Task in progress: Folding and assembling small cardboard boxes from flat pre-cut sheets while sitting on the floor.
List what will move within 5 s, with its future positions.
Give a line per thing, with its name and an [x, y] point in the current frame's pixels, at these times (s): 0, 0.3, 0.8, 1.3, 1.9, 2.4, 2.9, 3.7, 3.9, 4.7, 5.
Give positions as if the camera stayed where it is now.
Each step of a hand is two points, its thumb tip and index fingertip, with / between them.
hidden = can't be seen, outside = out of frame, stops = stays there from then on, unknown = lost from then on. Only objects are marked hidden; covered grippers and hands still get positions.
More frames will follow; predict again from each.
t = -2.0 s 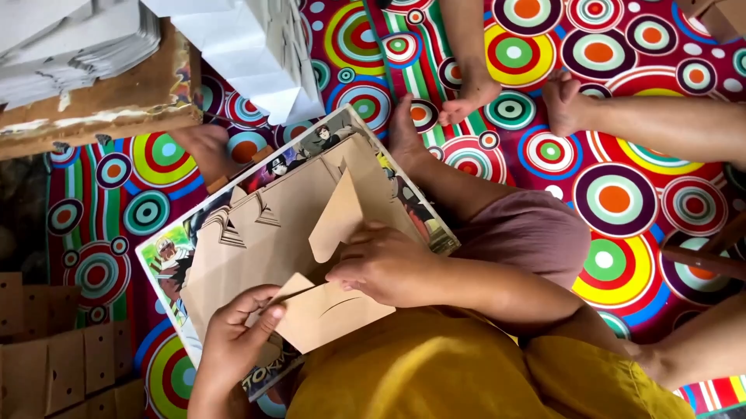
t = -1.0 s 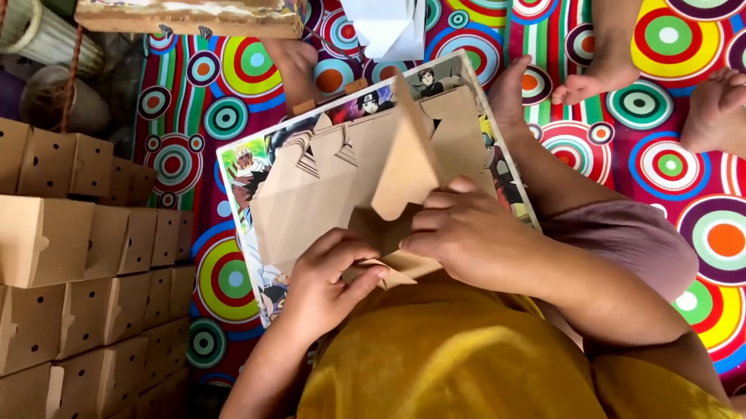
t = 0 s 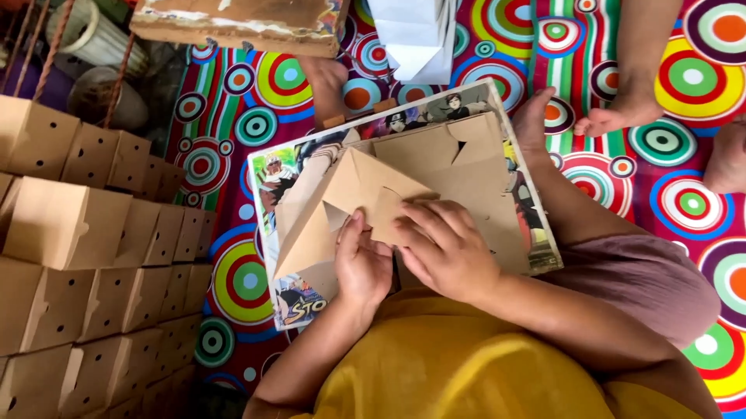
brown cardboard box: [356, 209] [359, 210] [370, 206] [372, 203] [422, 184] [424, 204] [427, 208] [423, 209] [422, 208] [429, 204] [431, 206]
left hand: [356, 217]/[366, 216] [365, 220]/[373, 214] [394, 223]/[399, 221] [453, 264]/[430, 197] [342, 172]/[299, 132] [369, 190]/[371, 177] [383, 226]/[390, 210] [392, 231]/[394, 190] [399, 242]/[396, 198] [409, 248]/[408, 214] [404, 249]/[414, 229]
right hand: [397, 243]/[391, 225] [417, 257]/[405, 249] [419, 227]/[416, 221] [438, 215]/[458, 196] [492, 187]/[520, 164] [481, 180]/[491, 201] [465, 219]/[464, 214] [465, 222]/[449, 187] [462, 229]/[451, 197] [458, 236]/[452, 222] [462, 236]/[454, 228]

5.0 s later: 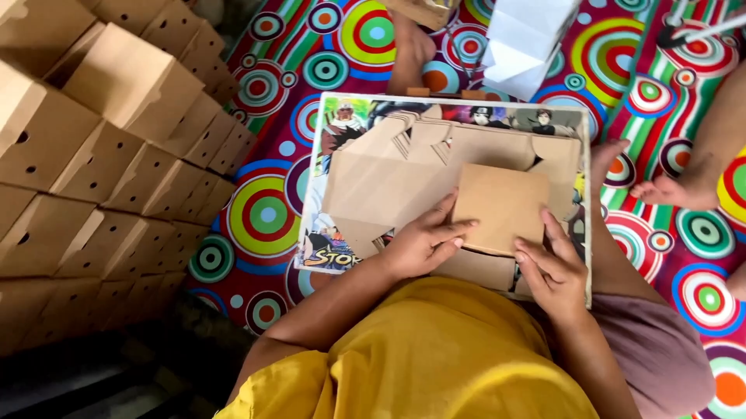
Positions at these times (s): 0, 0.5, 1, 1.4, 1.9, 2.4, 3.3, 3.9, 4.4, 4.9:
brown cardboard box: [501, 212] [504, 202] [167, 68] [112, 82] [112, 81] [123, 85] [118, 83] [101, 72] stops
left hand: [456, 242]/[475, 227] [457, 233]/[452, 189] [153, 118]/[153, 108] [160, 124]/[142, 153] [179, 61]/[177, 49] [202, 83]/[185, 67] [180, 89]/[156, 77] [236, 138]/[231, 128] [229, 135]/[219, 127] [390, 218]/[394, 189]
right hand: [517, 251]/[515, 240] [521, 257]/[530, 233] [525, 257]/[528, 228] [514, 259]/[517, 230] [515, 263]/[517, 237] [512, 263]/[512, 237] [512, 263]/[511, 238] [508, 266]/[506, 242] [504, 263]/[505, 240] [484, 282]/[483, 248]

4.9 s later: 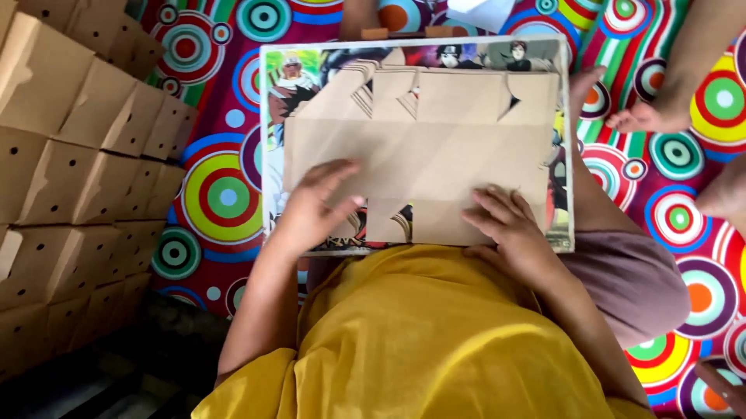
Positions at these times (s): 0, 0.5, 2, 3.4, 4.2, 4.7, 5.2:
brown cardboard box: [420, 157] [419, 158] [417, 162] [412, 162] [411, 166] [411, 159] [411, 144]
left hand: [359, 200]/[360, 167] [439, 250]/[446, 204] [431, 236]/[437, 221] [426, 251]/[438, 224] [430, 250]/[430, 228] [423, 244]/[424, 226] [420, 204]/[430, 190]
right hand: [467, 249]/[462, 214] [453, 251]/[463, 210] [467, 238]/[465, 217] [468, 252]/[459, 221] [472, 244]/[465, 218] [468, 241]/[457, 218] [483, 199]/[472, 195]

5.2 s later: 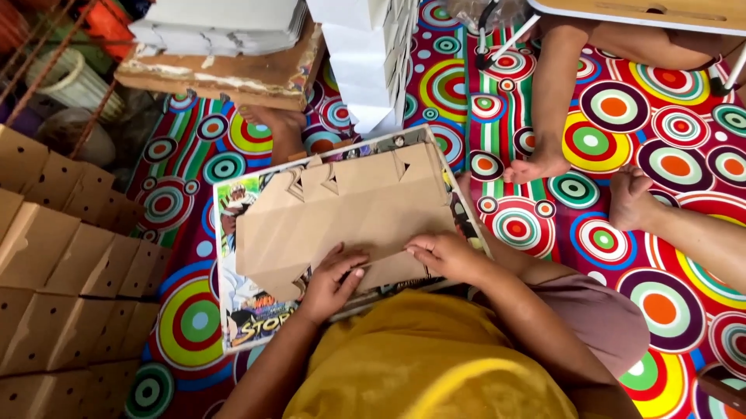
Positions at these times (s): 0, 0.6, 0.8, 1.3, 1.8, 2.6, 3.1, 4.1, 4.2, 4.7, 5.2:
brown cardboard box: [347, 223] [344, 219] [346, 219] [347, 220] [347, 217] [352, 225] [345, 225] [336, 191] [343, 188] [350, 185] [348, 181]
left hand: [362, 270]/[368, 257] [369, 281]/[366, 262] [375, 287]/[372, 262] [379, 284]/[375, 264] [379, 287]/[372, 258] [352, 240]/[356, 237] [372, 255]/[376, 253] [317, 200]/[317, 194] [326, 206]/[324, 197] [336, 212]/[337, 198] [346, 208]/[331, 192]
right hand: [415, 254]/[408, 253] [418, 271]/[406, 253] [417, 282]/[402, 252] [423, 283]/[408, 256] [425, 254]/[415, 250] [456, 232]/[461, 211] [419, 229]/[410, 227] [392, 277]/[390, 255] [382, 296]/[388, 258] [368, 288]/[385, 242] [414, 249]/[396, 243]

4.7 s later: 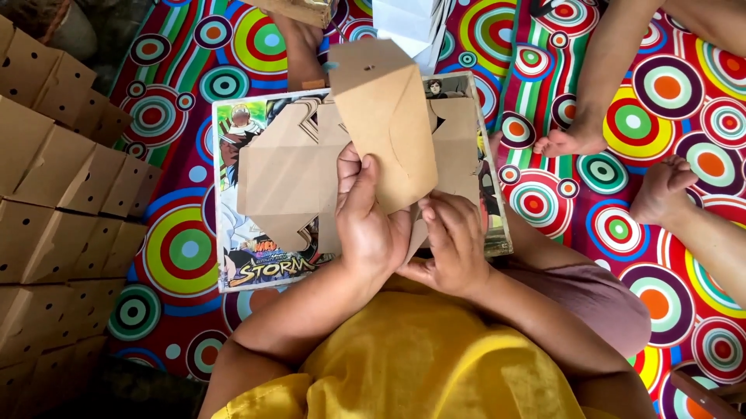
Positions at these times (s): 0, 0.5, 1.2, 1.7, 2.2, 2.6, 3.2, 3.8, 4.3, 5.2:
brown cardboard box: [387, 134] [388, 128] [400, 174] [412, 200] [486, 242] [440, 225] [469, 198] [434, 206] [454, 226] [448, 242]
left hand: [365, 163]/[366, 147] [380, 160]/[364, 138] [436, 220]/[424, 191] [460, 253]/[463, 189] [369, 300]/[388, 230] [368, 254]/[351, 245] [344, 226]/[328, 234] [397, 252]/[376, 245] [398, 234]/[401, 228] [417, 255]/[431, 236]
right hand: [388, 251]/[424, 206] [452, 218]/[434, 209] [449, 205]/[455, 188] [479, 170]/[474, 161] [487, 202]/[478, 183] [478, 191]/[467, 178] [671, 167]/[668, 169] [530, 224]/[541, 192] [519, 219]/[523, 204] [446, 250]/[445, 259]

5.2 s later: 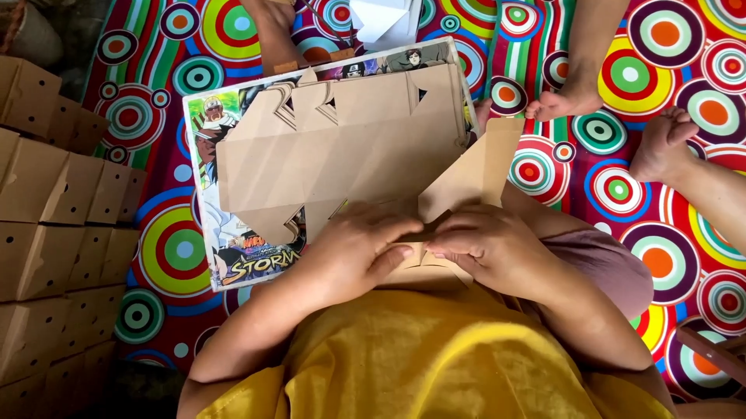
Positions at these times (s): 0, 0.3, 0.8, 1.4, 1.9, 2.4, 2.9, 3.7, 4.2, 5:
brown cardboard box: [437, 233] [428, 238] [428, 234] [428, 218] [371, 171] [360, 176] [368, 180] [397, 165] [393, 151] [403, 153]
left hand: [406, 249]/[420, 228] [358, 236]/[368, 220] [340, 245]/[342, 243] [404, 251]/[407, 229] [389, 189]/[379, 181] [373, 177]/[379, 187] [392, 180]/[400, 179] [405, 242]/[411, 232] [306, 168]/[290, 151] [371, 186]/[373, 159]
right hand: [436, 242]/[436, 251] [439, 241]/[430, 241] [443, 234]/[443, 236] [429, 232]/[432, 244] [379, 237]/[399, 185] [415, 221]/[402, 204] [415, 203]/[415, 190] [451, 167]/[450, 175] [412, 231]/[421, 199] [422, 229]/[429, 231]

